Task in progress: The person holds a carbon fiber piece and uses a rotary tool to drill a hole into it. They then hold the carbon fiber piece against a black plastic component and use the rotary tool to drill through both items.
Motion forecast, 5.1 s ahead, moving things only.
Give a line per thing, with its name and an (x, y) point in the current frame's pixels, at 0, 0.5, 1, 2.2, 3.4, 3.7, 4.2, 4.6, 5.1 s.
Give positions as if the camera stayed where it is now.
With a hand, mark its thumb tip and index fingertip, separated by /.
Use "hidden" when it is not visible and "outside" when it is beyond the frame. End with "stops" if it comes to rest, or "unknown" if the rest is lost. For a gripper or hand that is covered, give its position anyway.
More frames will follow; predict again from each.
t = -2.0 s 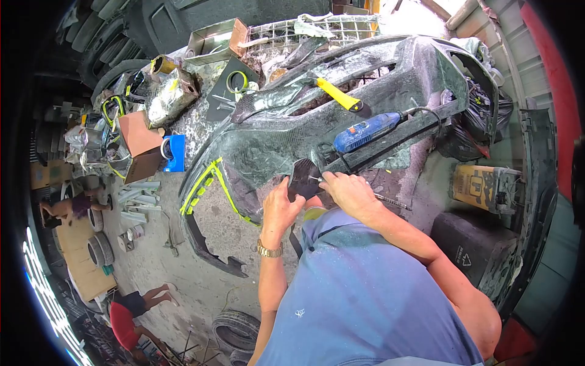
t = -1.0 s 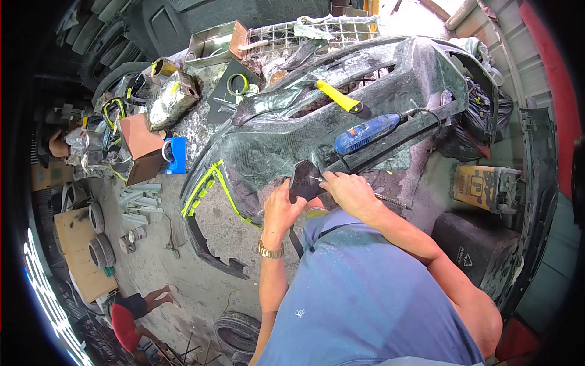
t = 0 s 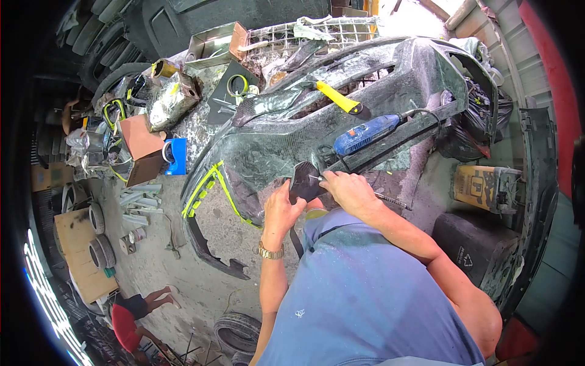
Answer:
rotary tool handpiece with flexible shaft: (323, 179) (327, 178) (322, 183) (322, 188) stops
right hand: (322, 186)/(331, 181) (329, 184)/(334, 177) (324, 188)/(330, 185) (324, 192)/(331, 191) stops

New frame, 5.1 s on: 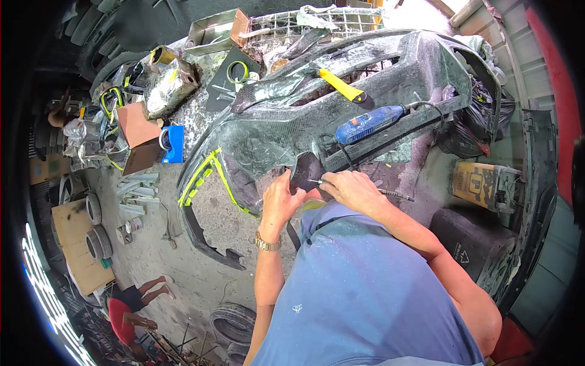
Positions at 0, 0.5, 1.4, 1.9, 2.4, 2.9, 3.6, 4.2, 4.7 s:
curved black carbon fiber piece: (306, 172) (307, 173) (308, 173) (308, 174) (304, 187) (308, 190) (306, 176) stops
rotary tool handpiece with flexible shaft: (322, 182) (321, 184) (322, 186) (323, 187) (353, 168) (344, 180) (329, 178) (325, 179) (322, 180)
left hand: (300, 188)/(291, 171) (299, 189)/(292, 178) (302, 189)/(293, 180) (303, 189)/(294, 181) (298, 199)/(295, 185) (302, 204)/(299, 191) (300, 192)/(289, 176) stops
right hand: (324, 187)/(330, 185) (325, 191)/(330, 184) (325, 194)/(331, 187) (324, 196)/(331, 188) (356, 176)/(359, 171) (347, 187)/(349, 180) (329, 183)/(335, 180) (326, 186)/(335, 182) (324, 186)/(331, 183)

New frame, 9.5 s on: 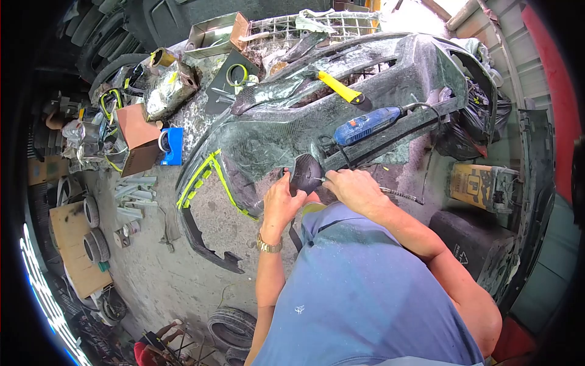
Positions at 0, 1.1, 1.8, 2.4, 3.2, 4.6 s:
right hand: (326, 186)/(335, 182) (324, 186)/(332, 183) (325, 187)/(331, 182) (325, 186)/(333, 182) (329, 186)/(336, 183) (321, 175)/(329, 169)

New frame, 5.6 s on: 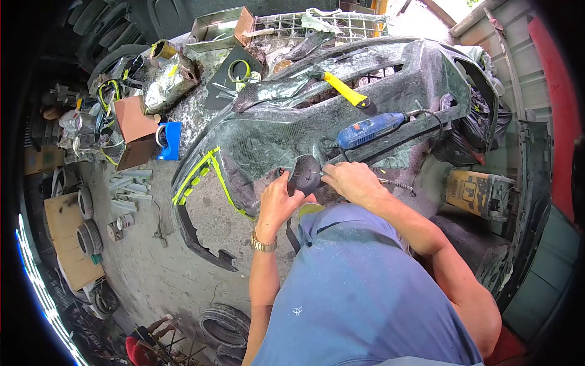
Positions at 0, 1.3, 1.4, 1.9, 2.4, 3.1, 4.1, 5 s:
rotary tool handpiece with flexible shaft: (323, 174) (323, 171) (324, 171) (325, 175) (325, 175) (325, 176) (326, 181) (335, 181)
right hand: (324, 181)/(333, 177) (325, 177)/(331, 172) (326, 178)/(333, 173) (327, 180)/(333, 176) (327, 181)/(333, 175) (328, 181)/(333, 176) (328, 186)/(332, 180) (338, 187)/(342, 183)

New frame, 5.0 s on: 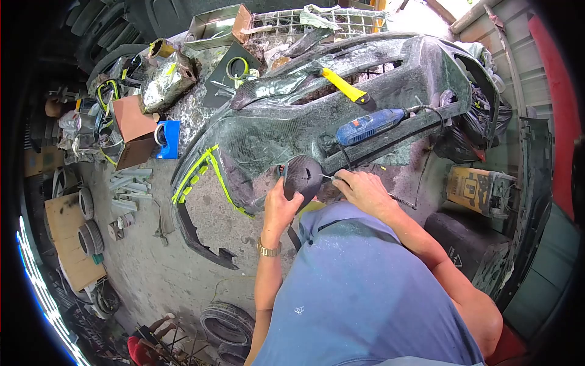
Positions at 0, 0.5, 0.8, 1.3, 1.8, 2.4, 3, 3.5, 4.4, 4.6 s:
rotary tool handpiece with flexible shaft: (335, 178) (321, 175) (321, 177) (321, 179) (322, 180) (323, 184) (323, 176) (324, 176) (331, 177) (330, 181)
right hand: (337, 184)/(341, 180) (323, 183)/(330, 177) (322, 182)/(329, 178) (323, 184)/(329, 179) (323, 187)/(328, 180) (325, 189)/(330, 184) (325, 182)/(330, 177) (325, 182)/(330, 177) (335, 183)/(340, 179) (331, 187)/(338, 182)

